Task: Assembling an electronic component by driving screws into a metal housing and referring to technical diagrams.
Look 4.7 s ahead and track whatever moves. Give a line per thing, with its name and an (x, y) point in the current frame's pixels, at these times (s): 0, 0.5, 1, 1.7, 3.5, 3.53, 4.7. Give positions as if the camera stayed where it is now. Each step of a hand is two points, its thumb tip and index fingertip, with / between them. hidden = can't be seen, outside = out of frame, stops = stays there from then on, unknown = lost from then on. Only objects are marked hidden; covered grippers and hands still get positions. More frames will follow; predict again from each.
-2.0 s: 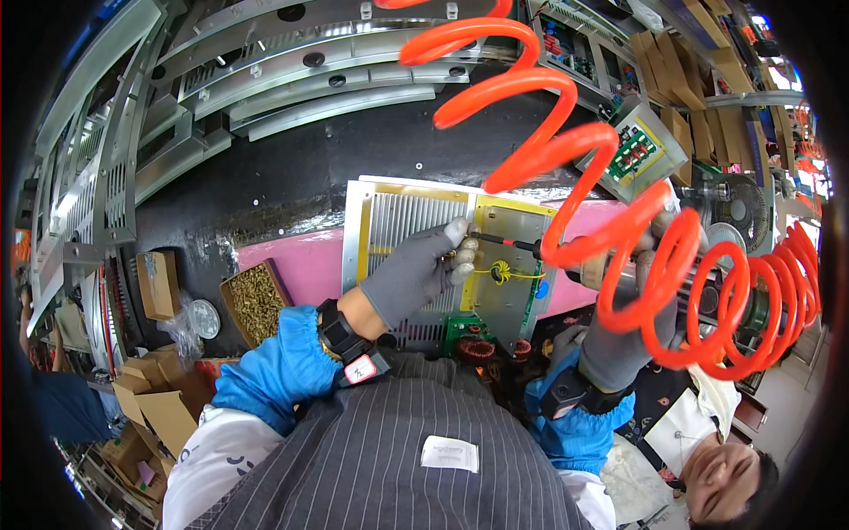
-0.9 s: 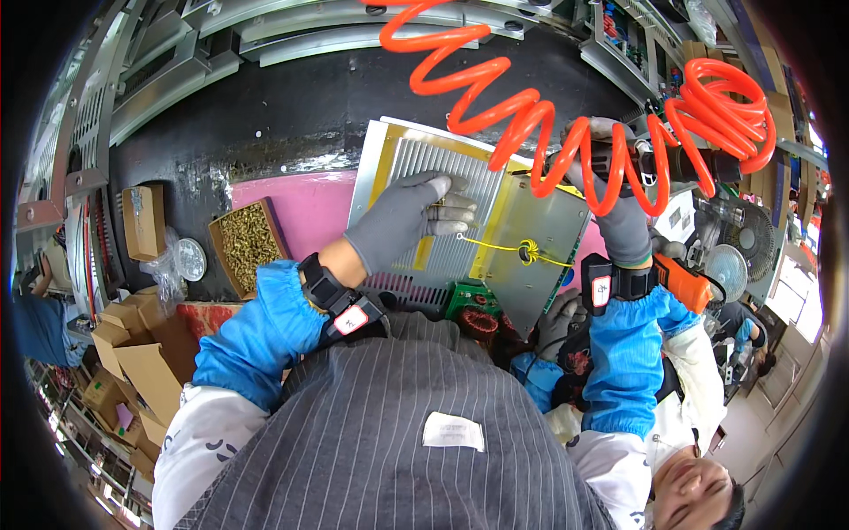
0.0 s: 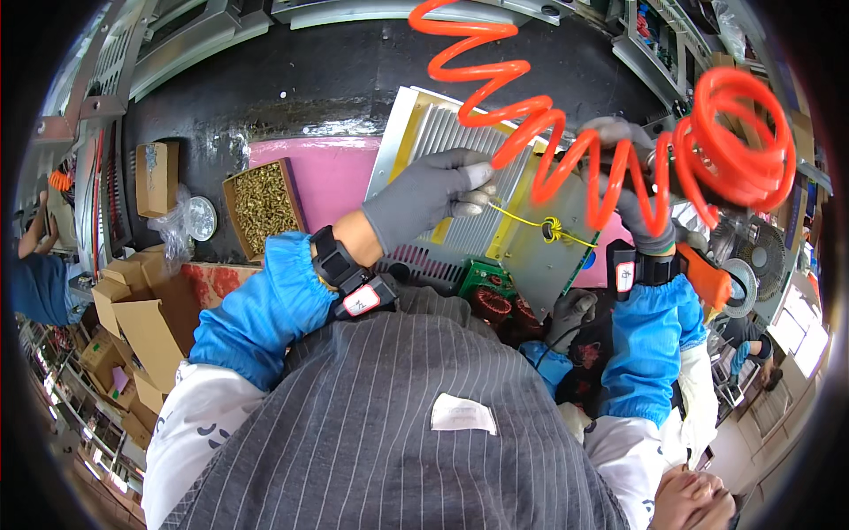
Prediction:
pneumatic screwdriver with orange coiled hose: (624, 166) (667, 295) (628, 360) (565, 355) (559, 318) (561, 314) (558, 330)
large metal housing with heat sinks: (491, 212) (483, 196) (483, 196) (483, 196) (486, 202) (486, 201) (490, 194)
left hand: (478, 169)/(490, 172) (500, 213)/(520, 224) (484, 245)/(500, 256) (476, 260)/(482, 275) (435, 255)/(452, 251) (435, 255)/(453, 250) (441, 242)/(456, 243)
right hand: (590, 180)/(603, 145) (683, 327)/(711, 294) (660, 375)/(682, 333) (575, 341)/(613, 331) (525, 278)/(548, 277) (525, 275)/(547, 272) (550, 314)/(578, 303)

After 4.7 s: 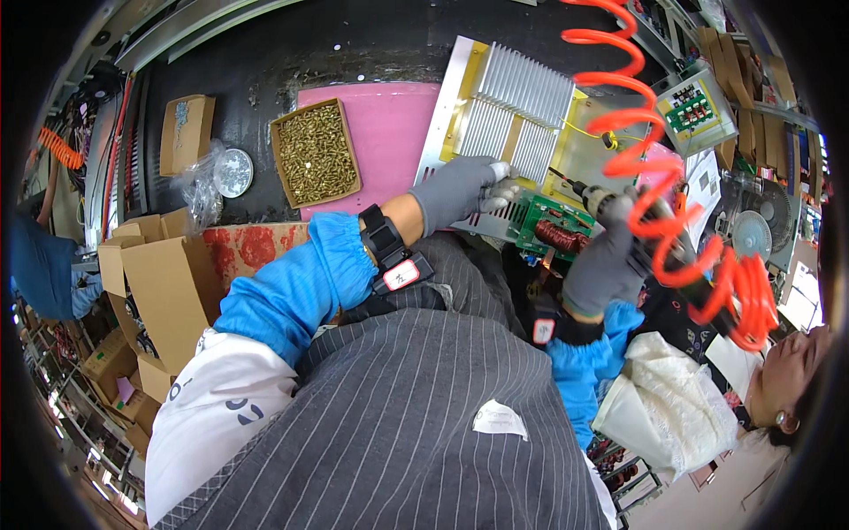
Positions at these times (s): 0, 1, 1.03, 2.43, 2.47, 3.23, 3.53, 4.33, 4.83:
pneumatic screwdriver with orange coiled hose: (630, 223) (658, 299) (657, 296) (648, 368) (656, 367) (558, 54) (557, 63) stops
large metal housing with heat sinks: (528, 143) (542, 166) (544, 163) (472, 176) (472, 176) (472, 176) (472, 176) (481, 186) (496, 195)
left hand: (502, 166)/(511, 174) (555, 233)/(557, 241) (554, 233)/(558, 240) (230, 178)/(239, 159) (208, 173)/(218, 155) (218, 175)/(222, 133) (315, 175)/(304, 139) (366, 153)/(373, 163) (349, 145)/(358, 156)
right hand: (618, 211)/(639, 199) (673, 295)/(670, 276) (672, 294)/(670, 276) (591, 406)/(615, 391) (597, 404)/(622, 390) (575, 74)/(563, 45) (579, 58)/(565, 40) (689, 214)/(694, 202) (561, 290)/(569, 277)

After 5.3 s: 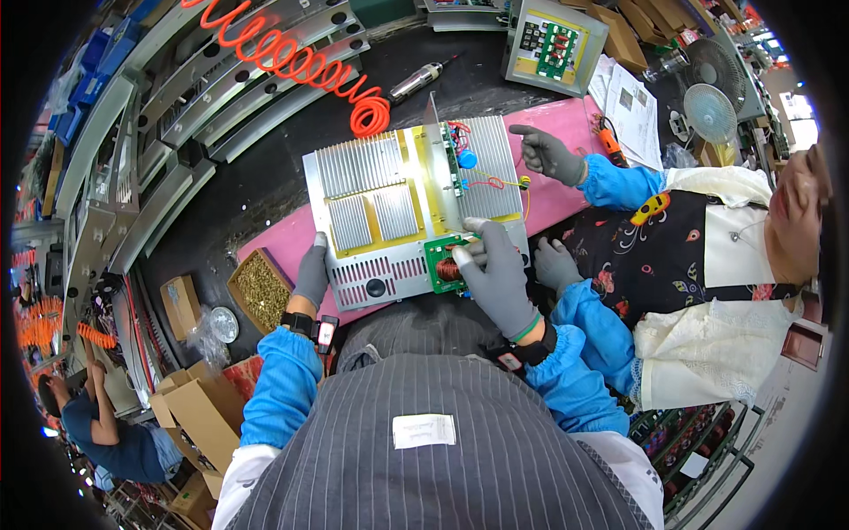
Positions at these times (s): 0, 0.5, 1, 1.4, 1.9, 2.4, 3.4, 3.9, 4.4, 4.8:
large metal housing with heat sinks: (414, 209) (415, 210) (429, 202) (430, 197) (440, 193) (438, 192) (433, 195) (432, 198) (434, 198) (438, 211)
left hand: (318, 235)/(337, 239) (321, 233)/(339, 236) (311, 232)/(331, 233) (307, 241)/(319, 242) (310, 241)/(330, 242) (314, 238)/(337, 241) (324, 230)/(343, 230) (326, 229)/(345, 229) (327, 227)/(347, 227) (332, 232)/(353, 230)
right hand: (461, 254)/(468, 229) (490, 255)/(482, 226) (480, 249)/(479, 237) (478, 257)/(476, 247) (480, 269)/(478, 251) (481, 267)/(480, 251) (489, 257)/(485, 245) (493, 251)/(489, 241) (500, 252)/(495, 242) (490, 295)/(484, 288)

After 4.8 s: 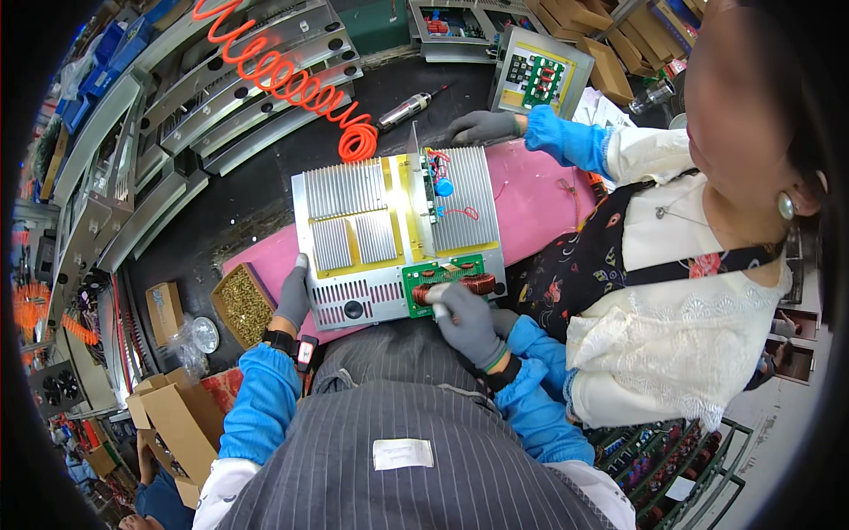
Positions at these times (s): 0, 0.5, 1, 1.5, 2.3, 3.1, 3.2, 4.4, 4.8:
large metal housing with heat sinks: (398, 236) (375, 260) (370, 294) (383, 335) stops
left hand: (302, 256)/(320, 257) (306, 271)/(303, 263) (322, 304)/(307, 294) (352, 350)/(347, 342) (371, 364)/(367, 355) (370, 372)/(366, 362) (370, 372)/(365, 362) (384, 389)/(378, 379) unknown
right hand: (443, 303)/(438, 297) (426, 377)/(425, 367) (450, 396)/(448, 387) (456, 408)/(453, 399) (449, 404)/(446, 396) (446, 412)/(442, 404) (445, 412)/(442, 404) (461, 425)/(457, 415) (460, 428)/(456, 418)

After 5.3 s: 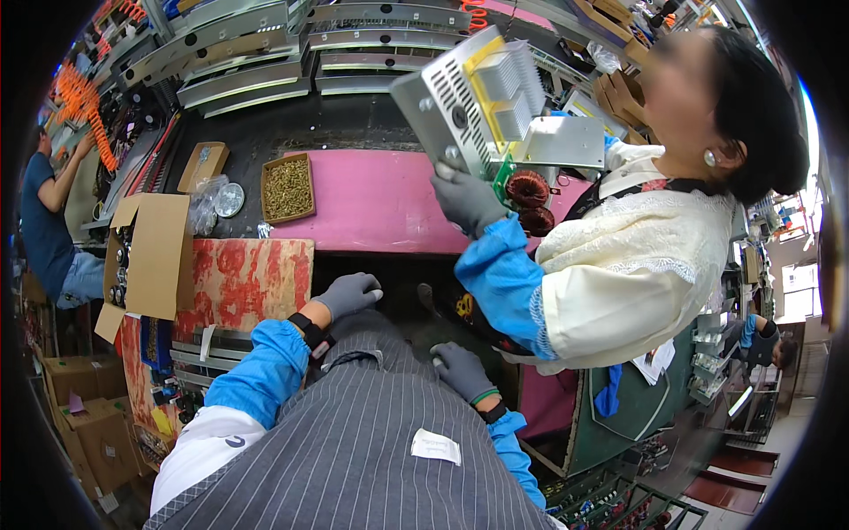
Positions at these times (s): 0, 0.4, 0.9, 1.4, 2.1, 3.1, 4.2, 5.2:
small metal panel with green circuit board: (578, 123) (578, 123) (578, 123) (578, 123) (578, 123) (576, 141) (578, 145) (568, 139)
left hand: (379, 295)/(376, 289) (358, 228)/(355, 222) (374, 278)/(371, 272) (397, 260)/(399, 253) (514, 218)/(522, 207) (491, 254)/(506, 235) (544, 303)/(533, 294) (531, 244)/(519, 239)
right hand: (436, 361)/(436, 352) (436, 362)/(435, 352) (447, 367)/(443, 351) (591, 315)/(590, 310) (616, 162)/(614, 157) (602, 135)/(598, 129) (607, 134)/(607, 123) (600, 140)/(598, 131)

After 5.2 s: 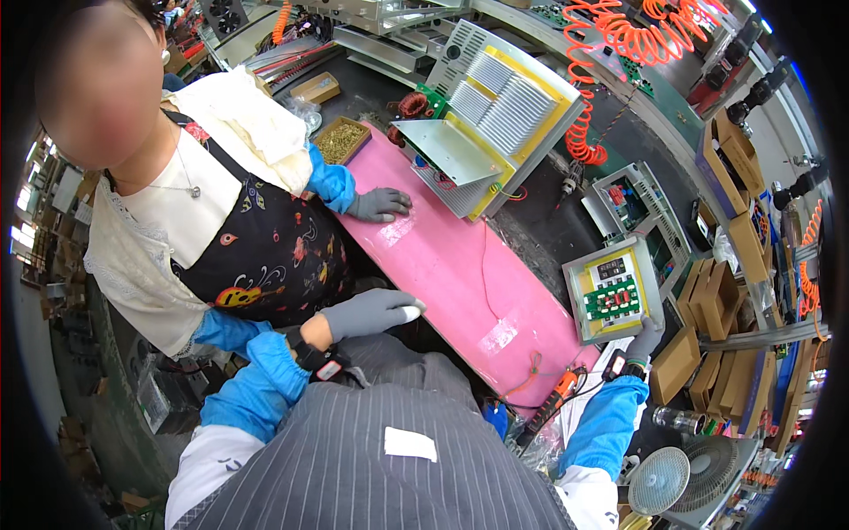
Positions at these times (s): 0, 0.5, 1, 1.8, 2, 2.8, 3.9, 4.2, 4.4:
left hand: (412, 315)/(420, 308) (439, 264)/(445, 262) (440, 271)/(445, 269) (428, 276)/(433, 272) (422, 276)/(428, 273) (459, 218)/(455, 176) (443, 267)/(449, 251) (433, 281)/(437, 263) (437, 281)/(443, 262)
right hand: (645, 318)/(653, 308) (652, 323)/(649, 319) (650, 319)/(649, 315) (650, 320)/(646, 318) (646, 317)/(642, 316) (645, 328)/(649, 321) (647, 334)/(647, 329) (642, 328)/(649, 323) (643, 331)/(652, 324)

